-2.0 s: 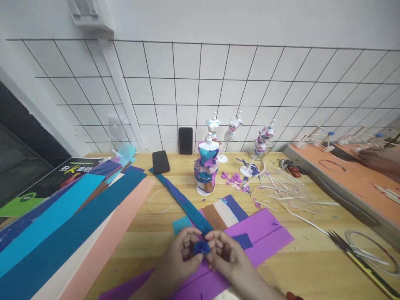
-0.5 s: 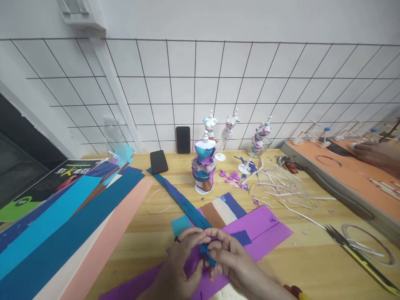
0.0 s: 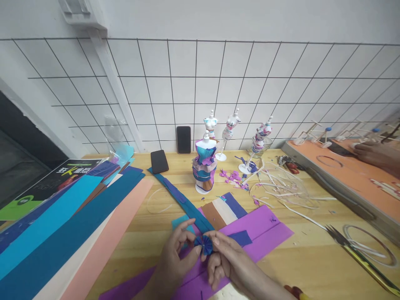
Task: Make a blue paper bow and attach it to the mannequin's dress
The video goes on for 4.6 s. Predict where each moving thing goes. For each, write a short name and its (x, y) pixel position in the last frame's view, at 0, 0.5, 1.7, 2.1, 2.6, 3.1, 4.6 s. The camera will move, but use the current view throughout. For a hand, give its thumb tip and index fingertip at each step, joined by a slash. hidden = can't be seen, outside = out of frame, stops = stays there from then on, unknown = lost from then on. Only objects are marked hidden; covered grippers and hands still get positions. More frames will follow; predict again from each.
right hand: (211, 238)/(203, 241) (204, 248)/(203, 251) (207, 241)/(205, 255) (205, 248)/(202, 240) (205, 257)/(200, 243) (208, 253)/(204, 234) (208, 253)/(206, 252)

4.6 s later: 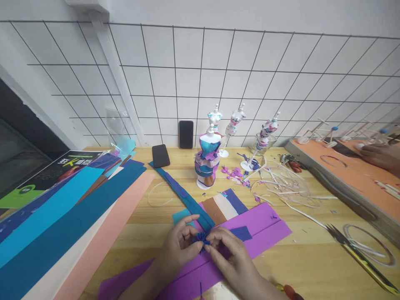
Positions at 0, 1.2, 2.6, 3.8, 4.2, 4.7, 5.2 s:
short dark blue paper strip: (240, 233) (240, 233) (240, 233) (240, 233) (242, 235) (252, 249) (251, 252)
right hand: (208, 247)/(207, 246) (212, 248)/(204, 246) (210, 248)/(208, 243) (208, 249)/(208, 245) (207, 248)/(207, 245) (211, 246)/(209, 252) (212, 238)/(209, 229)

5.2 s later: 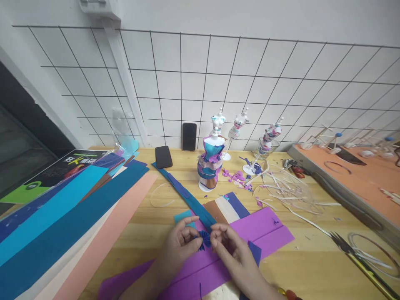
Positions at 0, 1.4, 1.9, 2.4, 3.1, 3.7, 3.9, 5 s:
left hand: (204, 239)/(200, 220) (207, 246)/(203, 222) (202, 235)/(195, 213) (204, 244)/(198, 216) (205, 242)/(200, 217) (206, 243)/(200, 218) (207, 244)/(200, 218) (212, 156)/(195, 134)
right hand: (214, 240)/(211, 231) (208, 242)/(207, 236) (213, 236)/(212, 231) (212, 239)/(209, 231) (210, 243)/(209, 230) (210, 244)/(207, 230) (208, 247)/(207, 232) unknown

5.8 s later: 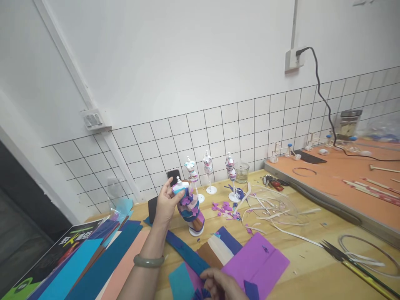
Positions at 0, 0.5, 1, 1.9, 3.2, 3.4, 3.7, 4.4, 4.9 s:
pleated blue paper bow: hidden (201, 297) (200, 295) (202, 293) (190, 243) (191, 243) (192, 252) (197, 250) (203, 236)
mini mannequin in teal and purple paper dress: (189, 208) (188, 215) (190, 219) (189, 219) (189, 219) (189, 219) (189, 219) (189, 215) (196, 216)
left hand: (183, 190)/(172, 177) (181, 195)/(169, 181) (187, 201)/(172, 182) (166, 212)/(167, 204) (185, 237)/(183, 244) (183, 236)/(180, 241) (169, 227)/(168, 227) (188, 202)/(173, 184) (188, 203)/(180, 183)

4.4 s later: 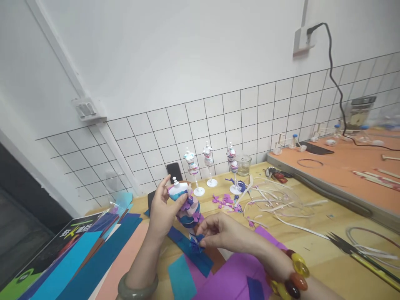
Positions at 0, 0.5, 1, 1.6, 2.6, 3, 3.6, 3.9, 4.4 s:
pleated blue paper bow: (196, 243) (201, 229) (207, 239) (208, 240) (212, 217) (215, 200) (211, 209) (209, 208) (210, 201)
mini mannequin in teal and purple paper dress: (186, 207) (194, 208) (199, 210) (202, 209) (197, 209) (196, 214) (201, 215) (204, 218) (210, 220)
left hand: (186, 194)/(170, 175) (185, 195)/(177, 174) (193, 198)/(193, 179) (196, 196)/(201, 185) (176, 185)/(180, 176) (177, 185)/(181, 183) (189, 182)/(194, 181) (198, 184)/(203, 187) (205, 189)/(209, 198)
right hand: (199, 247)/(197, 241) (205, 231)/(199, 210) (213, 244)/(203, 220) (214, 244)/(205, 219) (219, 223)/(213, 207) (219, 202)/(219, 198) (215, 210)/(214, 205) (215, 209)/(213, 205) (216, 203)/(214, 191)

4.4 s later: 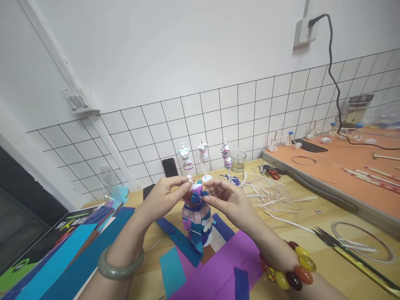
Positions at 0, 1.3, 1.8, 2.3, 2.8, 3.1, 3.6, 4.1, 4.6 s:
pleated blue paper bow: (199, 196) (201, 197) (201, 197) (200, 197) (199, 197) (196, 199) (193, 204) (195, 202) (199, 199)
left hand: (194, 184)/(198, 193) (192, 180)/(195, 175) (191, 177)/(193, 178) (184, 174)/(187, 168) (190, 176)/(194, 171) (193, 178)/(198, 173) (195, 179)/(204, 171) (198, 181)/(207, 168) (197, 192)/(194, 163)
right hand: (205, 198)/(204, 187) (207, 196)/(207, 183) (207, 197)/(206, 184) (206, 199)/(205, 186) (205, 200)/(202, 192) (202, 201)/(200, 196) (199, 205)/(194, 203) (202, 200)/(197, 198) (206, 195)/(201, 194)

